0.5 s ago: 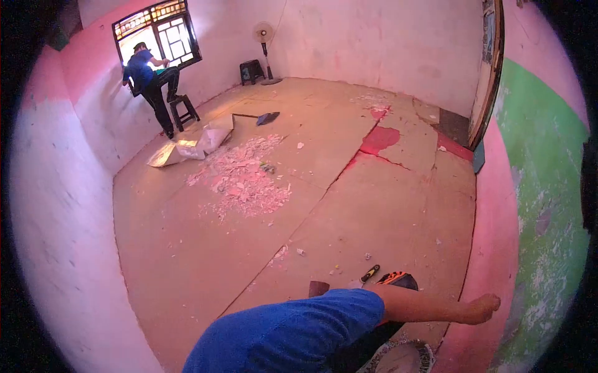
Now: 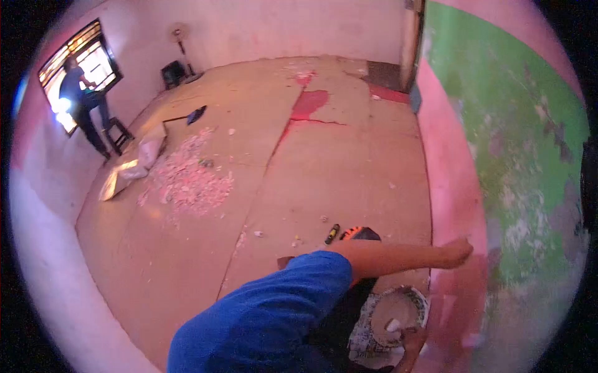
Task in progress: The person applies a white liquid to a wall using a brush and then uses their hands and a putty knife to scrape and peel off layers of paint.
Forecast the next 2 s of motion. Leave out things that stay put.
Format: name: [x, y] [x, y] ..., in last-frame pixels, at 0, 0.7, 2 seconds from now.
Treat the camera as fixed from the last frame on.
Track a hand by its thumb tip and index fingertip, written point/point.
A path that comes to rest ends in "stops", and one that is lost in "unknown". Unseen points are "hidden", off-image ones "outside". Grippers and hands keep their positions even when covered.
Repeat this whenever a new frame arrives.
left hand: [459, 259]/[462, 257] [455, 259]/[459, 260] [449, 279]/[451, 273]
right hand: [402, 331]/[409, 332] [396, 338]/[402, 340] [390, 346]/[394, 344]

